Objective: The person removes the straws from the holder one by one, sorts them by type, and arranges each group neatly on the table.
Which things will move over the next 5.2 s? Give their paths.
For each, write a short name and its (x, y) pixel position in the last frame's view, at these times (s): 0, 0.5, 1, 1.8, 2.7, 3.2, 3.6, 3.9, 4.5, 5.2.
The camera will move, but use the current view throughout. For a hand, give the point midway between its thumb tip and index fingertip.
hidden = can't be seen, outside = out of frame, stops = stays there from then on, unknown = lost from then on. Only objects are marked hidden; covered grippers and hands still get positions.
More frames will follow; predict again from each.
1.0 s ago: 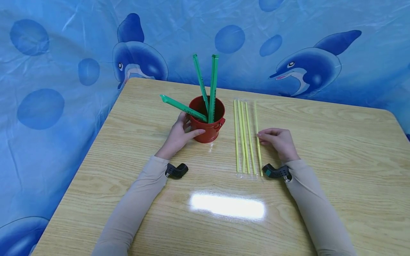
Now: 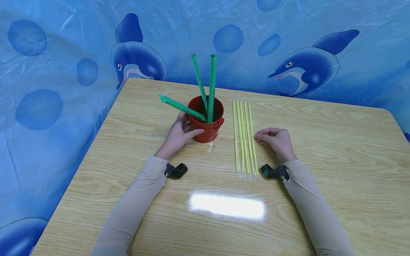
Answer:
green wrapped straw: (184, 108) (184, 108) (184, 108) (184, 108) (184, 108) (199, 96) (218, 89) (232, 83) (273, 81) (302, 110)
right hand: (260, 134) (261, 132) (252, 125) (203, 113) (189, 111) (203, 100) (220, 93) (233, 88) (274, 83) (306, 104)

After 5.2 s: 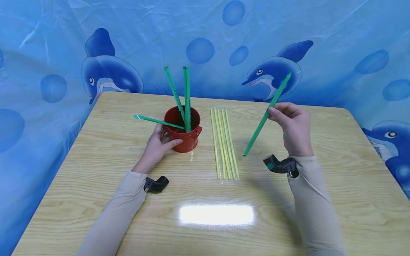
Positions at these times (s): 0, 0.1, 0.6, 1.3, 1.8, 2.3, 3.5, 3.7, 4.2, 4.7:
green wrapped straw: (268, 114) (267, 118) (256, 133) (248, 143) (239, 143) stops
right hand: (272, 108) (272, 110) (259, 120) (248, 129) (250, 130) (252, 127) (181, 120) (175, 120) (167, 123) (166, 124)

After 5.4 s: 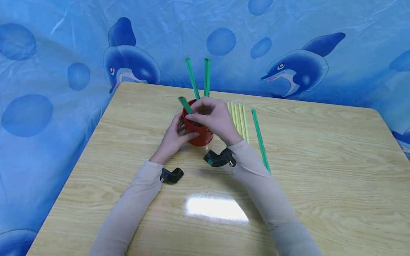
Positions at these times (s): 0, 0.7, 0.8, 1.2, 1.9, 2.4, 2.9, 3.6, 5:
green wrapped straw: (191, 113) (232, 84) (238, 82) (254, 78) (284, 71) (293, 79) (295, 98) (295, 114) (272, 140)
right hand: (192, 113) (231, 85) (238, 82) (253, 79) (282, 74) (293, 80) (299, 93) (298, 111) (272, 127)

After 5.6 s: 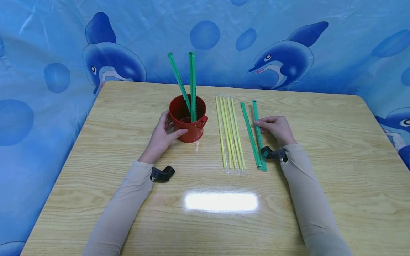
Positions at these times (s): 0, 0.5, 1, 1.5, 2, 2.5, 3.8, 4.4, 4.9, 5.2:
green wrapped straw: (259, 134) (254, 135) (254, 136) (257, 135) (257, 136) (256, 135) (242, 114) stops
right hand: (259, 122) (256, 127) (256, 130) (259, 130) (259, 134) (259, 133) (232, 112) (214, 100) (200, 89) (198, 88)

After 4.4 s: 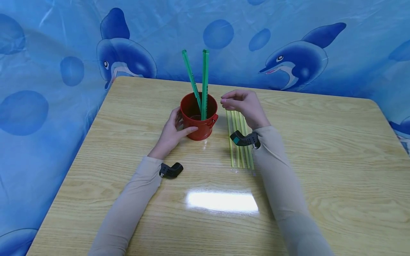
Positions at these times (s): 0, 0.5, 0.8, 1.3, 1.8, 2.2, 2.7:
green wrapped straw: (206, 85) (206, 85) (206, 85) (209, 85) (213, 84) (215, 82) (227, 74)
right hand: (225, 99) (212, 88) (210, 87) (211, 86) (215, 85) (218, 83) (227, 77)

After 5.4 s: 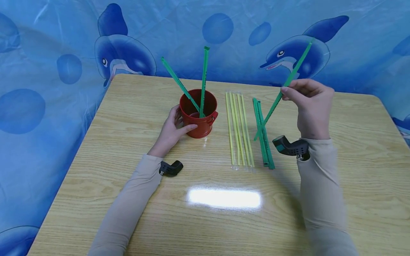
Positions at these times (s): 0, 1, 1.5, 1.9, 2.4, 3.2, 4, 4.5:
green wrapped straw: (283, 91) (283, 122) (278, 128) (277, 132) (274, 134) (272, 134) stops
right hand: (288, 86) (286, 112) (283, 116) (281, 120) (278, 122) stops

